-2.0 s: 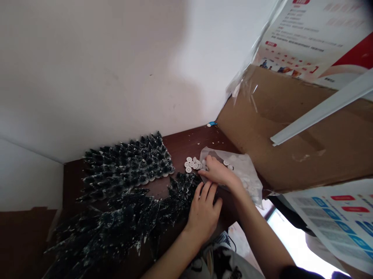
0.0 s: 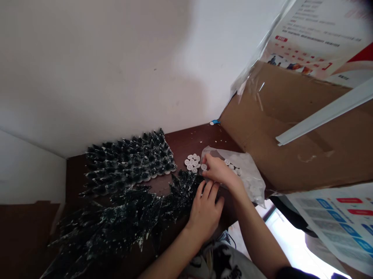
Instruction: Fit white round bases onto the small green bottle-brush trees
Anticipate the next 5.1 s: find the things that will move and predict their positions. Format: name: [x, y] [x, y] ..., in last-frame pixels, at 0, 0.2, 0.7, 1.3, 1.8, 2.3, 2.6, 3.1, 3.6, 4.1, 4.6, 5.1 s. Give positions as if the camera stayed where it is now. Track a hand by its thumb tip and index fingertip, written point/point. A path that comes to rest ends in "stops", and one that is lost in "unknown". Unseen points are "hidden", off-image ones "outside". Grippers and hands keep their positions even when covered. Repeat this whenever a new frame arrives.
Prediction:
right hand: [206, 172]/[203, 164] [209, 169]/[205, 163] [206, 175]/[204, 167] [211, 174]/[205, 169] [213, 173]/[207, 170] [213, 172]/[208, 167] [213, 173]/[208, 167] [214, 175]/[208, 173] [201, 160]/[201, 160] [217, 172]/[212, 168] [212, 169]/[207, 164] [213, 168]/[207, 168]

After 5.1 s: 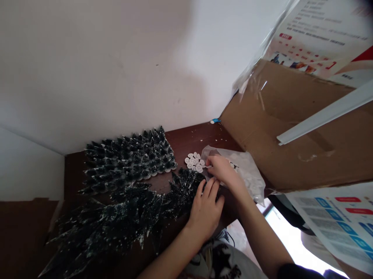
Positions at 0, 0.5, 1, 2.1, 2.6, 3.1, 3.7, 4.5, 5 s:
clear plastic bag of white bases: [244, 171] [244, 171] [244, 171] [235, 172] [244, 174] [244, 174] [244, 174] [233, 174] [236, 175]
right hand: [213, 167]/[208, 166] [207, 158]/[205, 156] [265, 154]/[266, 151] [258, 174]/[257, 177] [273, 172]/[272, 176] [249, 157]/[245, 157] [211, 166]/[208, 160] [224, 150]/[218, 150] [222, 155]/[218, 153]

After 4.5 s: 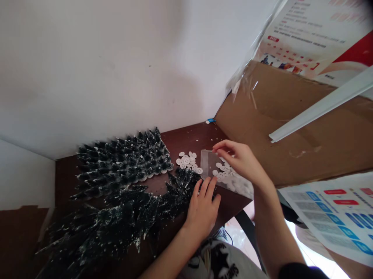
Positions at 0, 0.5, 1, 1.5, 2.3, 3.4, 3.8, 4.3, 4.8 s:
clear plastic bag of white bases: [227, 172] [232, 173] [246, 172] [284, 169] [251, 143] [255, 179] [255, 178] [261, 169] [263, 159]
right hand: [219, 150]/[213, 150] [218, 154]/[214, 152] [245, 148]/[246, 151] [298, 139]/[303, 136] [279, 131]/[282, 131] [259, 188]/[261, 179] [251, 186]/[253, 180] [250, 171]/[248, 170] [265, 167]/[266, 172]

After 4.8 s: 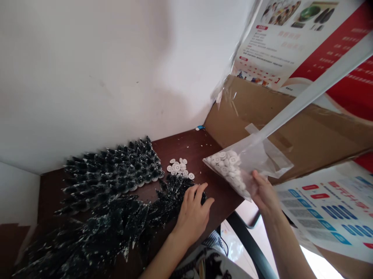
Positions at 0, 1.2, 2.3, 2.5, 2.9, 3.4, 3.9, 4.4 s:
clear plastic bag of white bases: [245, 161] [253, 170] stops
white round base: [191, 176] [191, 176] [196, 166] [211, 158] [229, 187] [197, 210] [204, 179] [180, 194]
small bunch of green bottle-brush trees: hidden hidden [209, 200] [213, 197] [207, 196] [208, 194] [214, 176] [216, 152]
small bunch of green bottle-brush trees: [173, 191] [173, 191] [173, 191] [173, 191] [173, 191] [173, 191] [173, 191] [173, 200]
large pile of green bottle-brush trees: [91, 235] [91, 235] [91, 235] [91, 235] [91, 235] [84, 259] [71, 266] [96, 256]
left hand: [204, 207]/[213, 200] [196, 206]/[214, 190] [207, 203]/[210, 191] [213, 200]/[216, 188] [185, 205]/[188, 191] [159, 227]/[164, 209] [144, 234]/[151, 224] [172, 222]/[173, 187]
right hand: [250, 169]/[252, 173] [249, 195]/[258, 193] [196, 165]/[195, 165] [210, 159]/[207, 158] [225, 189]/[224, 188] [200, 207]/[196, 209] [204, 179]/[201, 179] [179, 195]/[175, 195]

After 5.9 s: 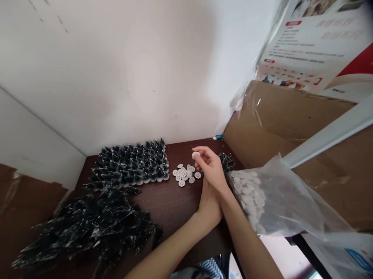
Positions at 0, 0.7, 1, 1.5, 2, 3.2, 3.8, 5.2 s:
white round base: [196, 156] [202, 161] [193, 167] [188, 172] [183, 178] [188, 166] [182, 167] [189, 162]
small pile of white round bases: [185, 174] [185, 174] [185, 174] [185, 174] [185, 174] [185, 174] [177, 176] [199, 166]
small green bottle-brush tree: hidden hidden [195, 206] [195, 206] [195, 206] [201, 203] [184, 213] [179, 209]
left hand: [221, 197]/[222, 175] [206, 226]/[221, 215] [176, 230]/[194, 219] [155, 235]/[177, 219] [153, 232]/[172, 214] [199, 208]/[202, 196] [183, 215]/[190, 202] [178, 213]/[178, 192]
right hand: [195, 155]/[194, 152] [197, 162]/[196, 160] [194, 169]/[188, 168] [187, 172]/[183, 173] [182, 180]/[180, 175] [187, 165]/[187, 164] [182, 167]/[181, 167] [189, 160]/[186, 159]

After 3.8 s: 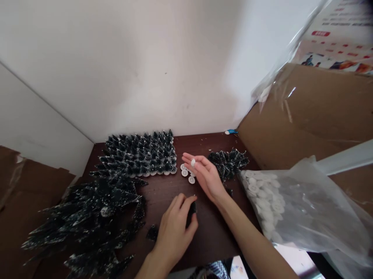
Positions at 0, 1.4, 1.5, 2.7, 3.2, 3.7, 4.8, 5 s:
white round base: [193, 163] [199, 157] [200, 155] [210, 150] [214, 152] [208, 155] [201, 145] [204, 144]
small pile of white round bases: [188, 172] [211, 162] [212, 161] [213, 150] [213, 150] [213, 150] hidden hidden
small green bottle-brush tree: [192, 210] [187, 206] [183, 204] [200, 160] [206, 166] [202, 167] [198, 160] [197, 159]
left hand: [191, 212]/[198, 199] [185, 209]/[187, 187] [183, 208]/[184, 186] [197, 164]/[195, 153] [204, 169]/[210, 161] [201, 168]/[203, 164] [202, 159]/[200, 157] [200, 158]/[197, 157]
right hand: [193, 162]/[192, 162] [200, 155]/[196, 153] [202, 154]/[198, 153] [213, 150]/[210, 153] [214, 150]/[213, 155] [209, 154]/[205, 157] [203, 143]/[201, 144] [205, 143]/[203, 144]

